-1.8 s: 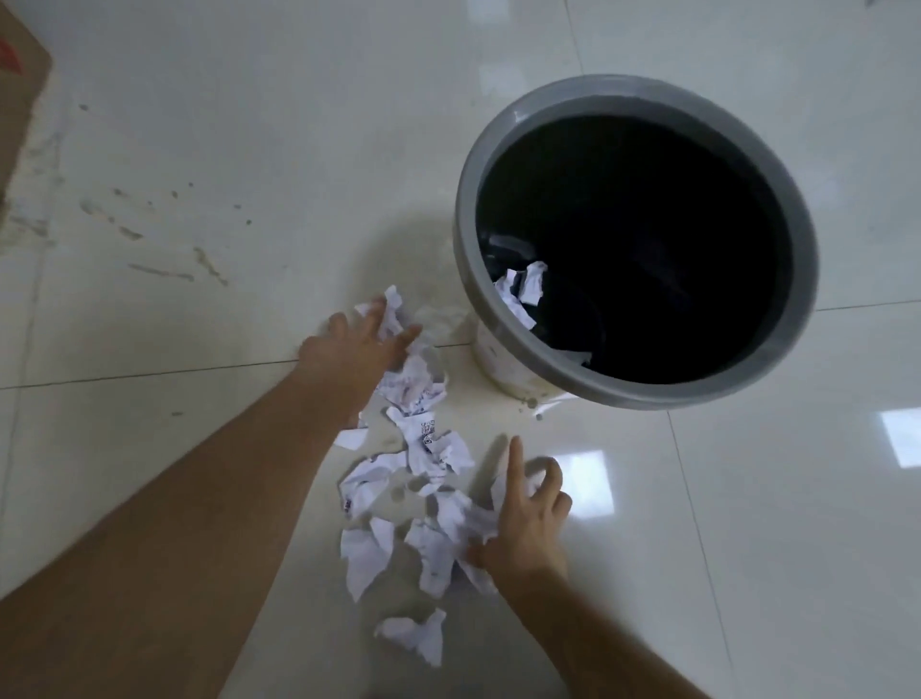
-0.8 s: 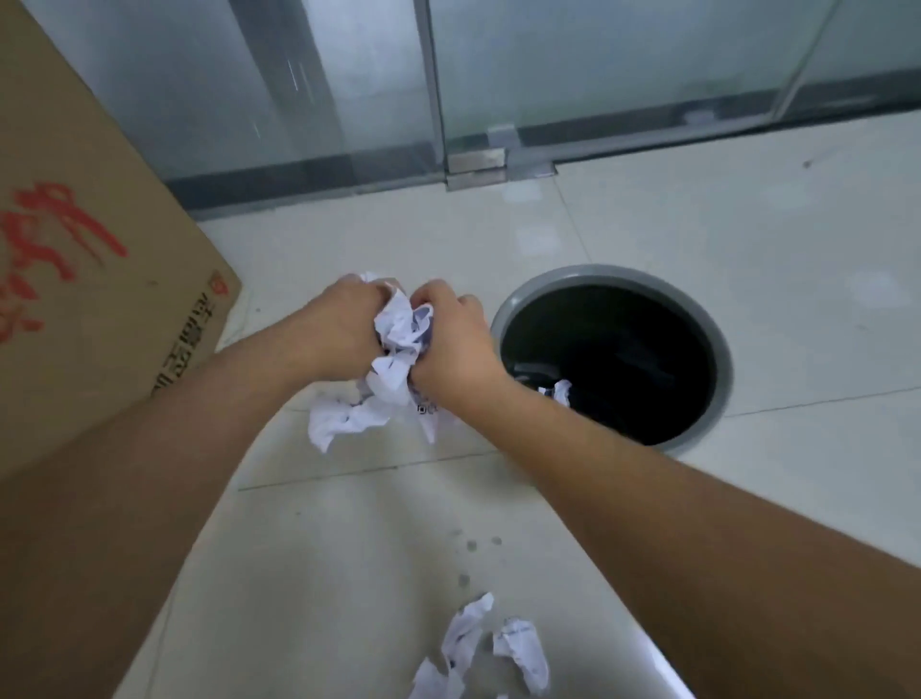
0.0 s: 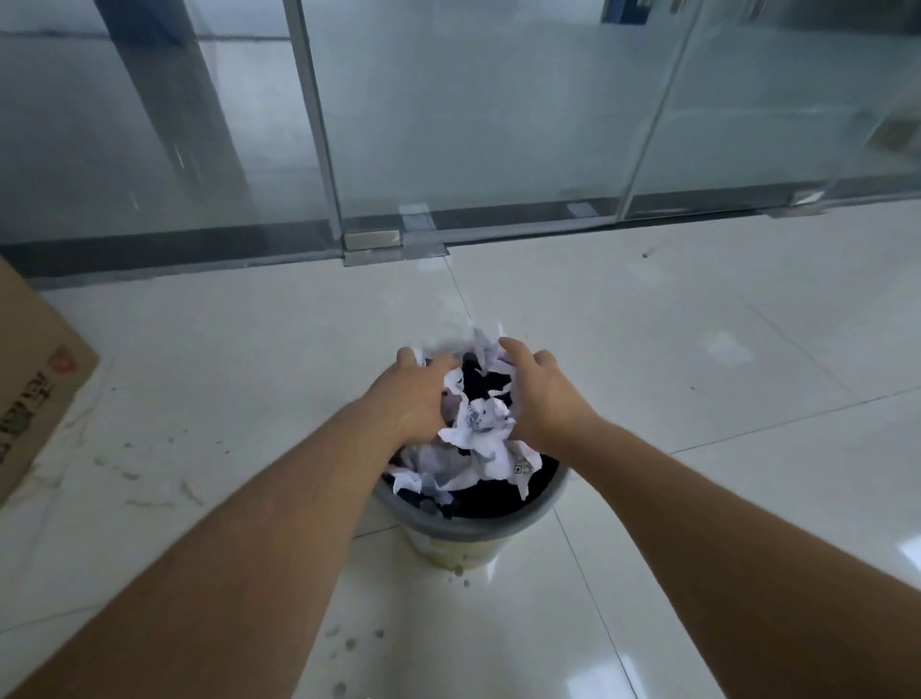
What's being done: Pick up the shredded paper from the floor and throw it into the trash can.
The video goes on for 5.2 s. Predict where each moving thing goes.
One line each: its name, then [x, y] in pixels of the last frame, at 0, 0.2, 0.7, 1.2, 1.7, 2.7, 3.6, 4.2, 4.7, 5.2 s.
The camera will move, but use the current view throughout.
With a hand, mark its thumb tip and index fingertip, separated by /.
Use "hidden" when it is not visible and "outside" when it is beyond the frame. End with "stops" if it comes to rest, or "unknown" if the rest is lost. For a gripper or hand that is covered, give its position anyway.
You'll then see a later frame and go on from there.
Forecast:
large bunch of white paper scraps: [475, 429] [455, 484] stops
small bunch of white paper scraps: outside outside outside outside outside [434, 429] hidden hidden hidden hidden
single white paper scrap: outside outside outside outside outside hidden outside [301, 538] [450, 406] hidden
left hand: [438, 420]/[453, 365] [440, 417]/[446, 360] [305, 576]/[278, 526] outside outside [451, 440]/[448, 317] outside [279, 570]/[294, 528] [430, 423]/[448, 388] [407, 370]/[386, 320]
right hand: [510, 420]/[502, 343] [510, 413]/[507, 349] [277, 623]/[285, 582] outside outside [468, 406]/[474, 322] outside [298, 561]/[296, 545] [447, 429]/[448, 403] [470, 422]/[494, 369]

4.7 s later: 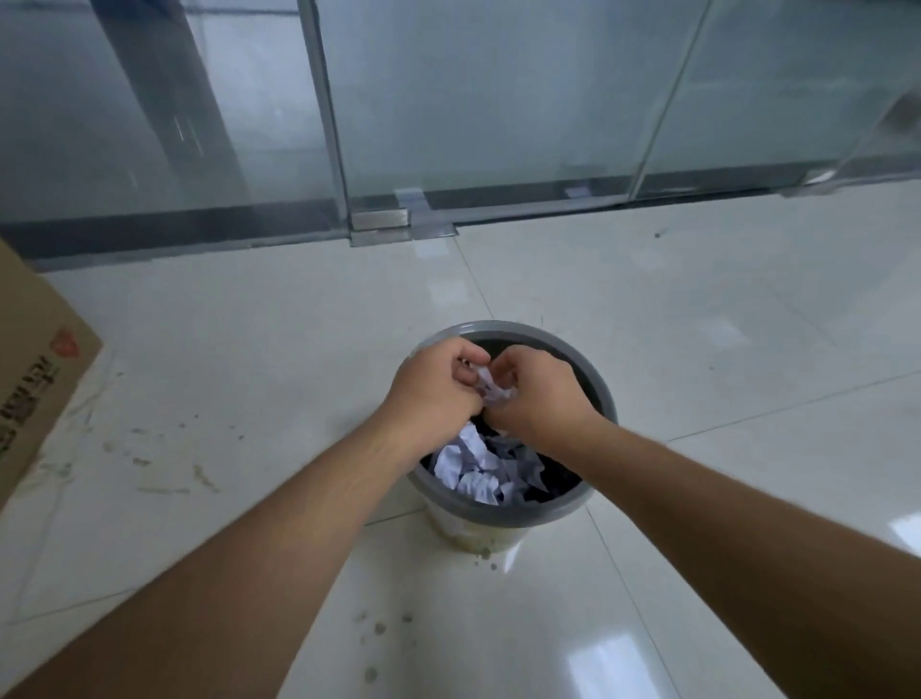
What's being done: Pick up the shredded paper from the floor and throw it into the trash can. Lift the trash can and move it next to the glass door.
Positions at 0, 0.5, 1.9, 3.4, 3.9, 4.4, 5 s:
left hand: [471, 401]/[489, 364] [440, 347]/[417, 295] [417, 393]/[403, 379] unknown
right hand: [487, 408]/[489, 380] [508, 400]/[529, 346] [590, 413]/[601, 391] unknown

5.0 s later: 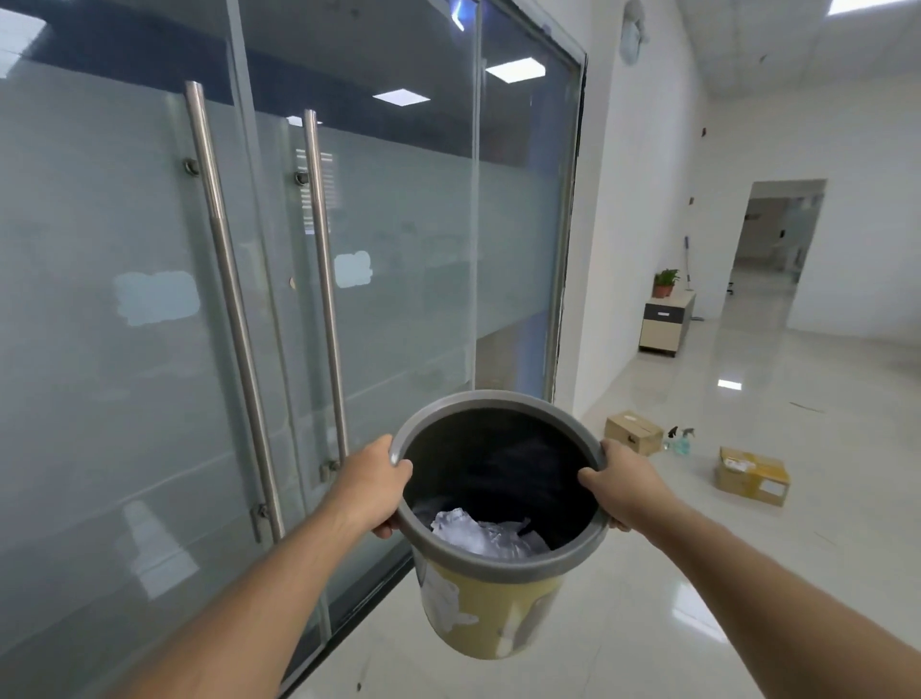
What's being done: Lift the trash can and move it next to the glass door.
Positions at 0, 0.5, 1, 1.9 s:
yellow trash can with gray rim: [497, 516] [527, 438] [513, 413] [489, 693]
left hand: [408, 457]/[409, 453] [460, 402]/[460, 404] [458, 387]/[457, 387] [447, 685]/[448, 678]
right hand: [582, 470]/[584, 464] [585, 403]/[584, 402] [563, 386]/[563, 383] [530, 680]/[531, 670]

